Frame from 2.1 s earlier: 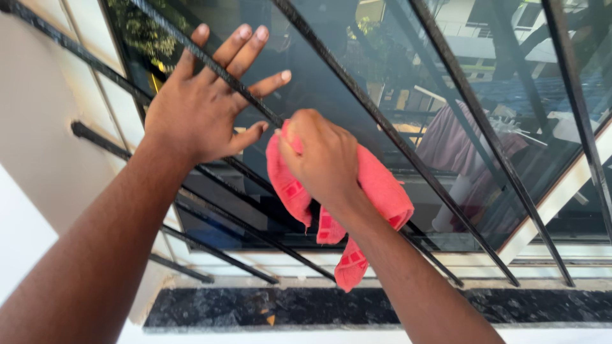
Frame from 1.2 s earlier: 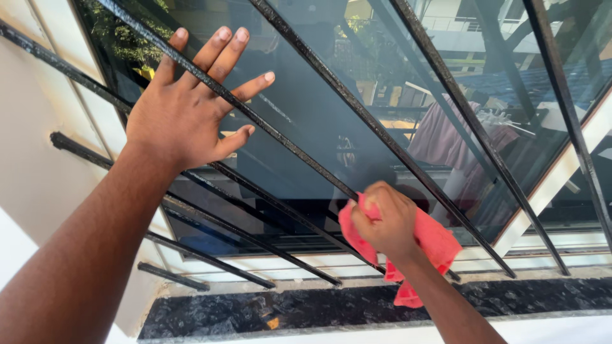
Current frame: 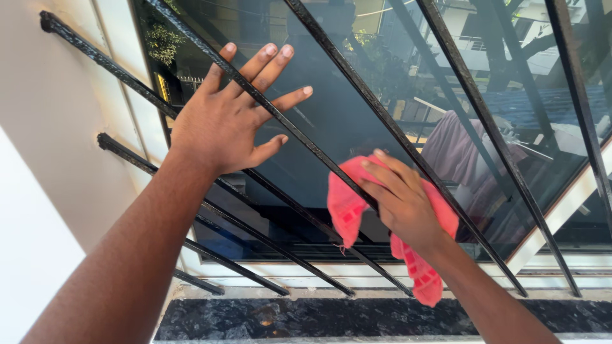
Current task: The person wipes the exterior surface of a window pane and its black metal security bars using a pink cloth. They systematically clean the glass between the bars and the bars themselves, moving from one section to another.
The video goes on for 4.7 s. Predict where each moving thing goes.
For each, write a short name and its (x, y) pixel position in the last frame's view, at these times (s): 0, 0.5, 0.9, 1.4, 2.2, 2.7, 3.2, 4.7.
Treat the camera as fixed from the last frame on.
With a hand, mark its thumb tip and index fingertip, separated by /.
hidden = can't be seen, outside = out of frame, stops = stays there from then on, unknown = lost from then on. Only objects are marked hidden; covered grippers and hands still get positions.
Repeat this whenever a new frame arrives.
pink cloth: (392, 208) (334, 187) (342, 200) (354, 208) (347, 194) (381, 235) (348, 202) (366, 222)
left hand: (288, 139)/(311, 88) (286, 139)/(311, 86) (289, 143)/(312, 88) (288, 141)/(315, 89) (290, 136)/(315, 84) (292, 138)/(315, 86) (290, 135)/(313, 84) (315, 176)/(312, 77)
right hand: (377, 191)/(365, 183) (254, 205)/(256, 191) (318, 219)/(304, 203) (322, 211)/(296, 196) (316, 202)/(302, 190) (352, 233)/(342, 225) (315, 203)/(300, 196) (334, 220)/(325, 214)

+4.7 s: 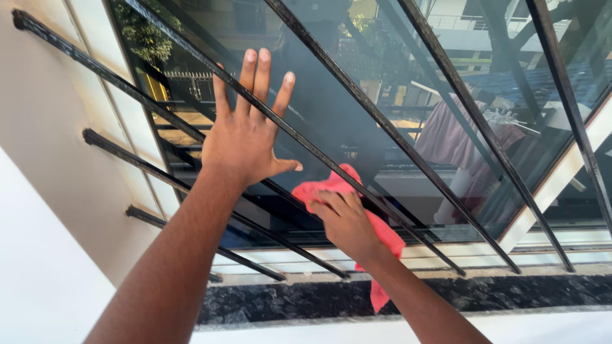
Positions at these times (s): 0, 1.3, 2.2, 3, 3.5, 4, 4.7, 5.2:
pink cloth: (354, 212) (286, 170) (271, 166) (268, 157) (253, 141) (263, 152) (259, 140) (273, 159)
left hand: (300, 169)/(290, 73) (208, 132)/(165, 13) (195, 127)/(168, 12) (188, 119)/(166, 8) (176, 114)/(172, 13) (180, 89)/(170, 14) (180, 84)/(169, 15) (181, 97)/(162, 11)
right hand: (323, 211)/(313, 206) (227, 153)/(214, 144) (224, 153)/(208, 145) (242, 162)/(217, 138) (218, 145)/(186, 116) (235, 162)/(203, 137) (212, 141)/(197, 131) (246, 163)/(216, 131)

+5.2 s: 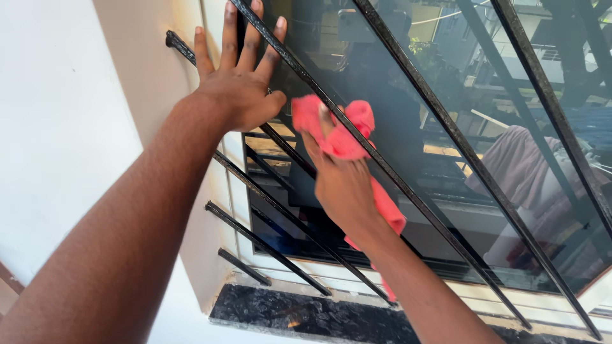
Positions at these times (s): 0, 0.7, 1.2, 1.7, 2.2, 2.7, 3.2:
pink cloth: (354, 162) (356, 155) (396, 211) (372, 156) (405, 198) (388, 175) (378, 167)
left hand: (281, 96)/(281, 21) (283, 98)/(281, 21) (308, 115)/(281, 26) (310, 118)/(283, 28) (312, 118)/(286, 30) stops
right hand: (327, 163)/(306, 130) (275, 151)/(323, 103) (357, 214)/(353, 196) (358, 100)/(362, 81) (386, 149)/(376, 136) (354, 112)/(343, 103) (345, 96)/(341, 83)

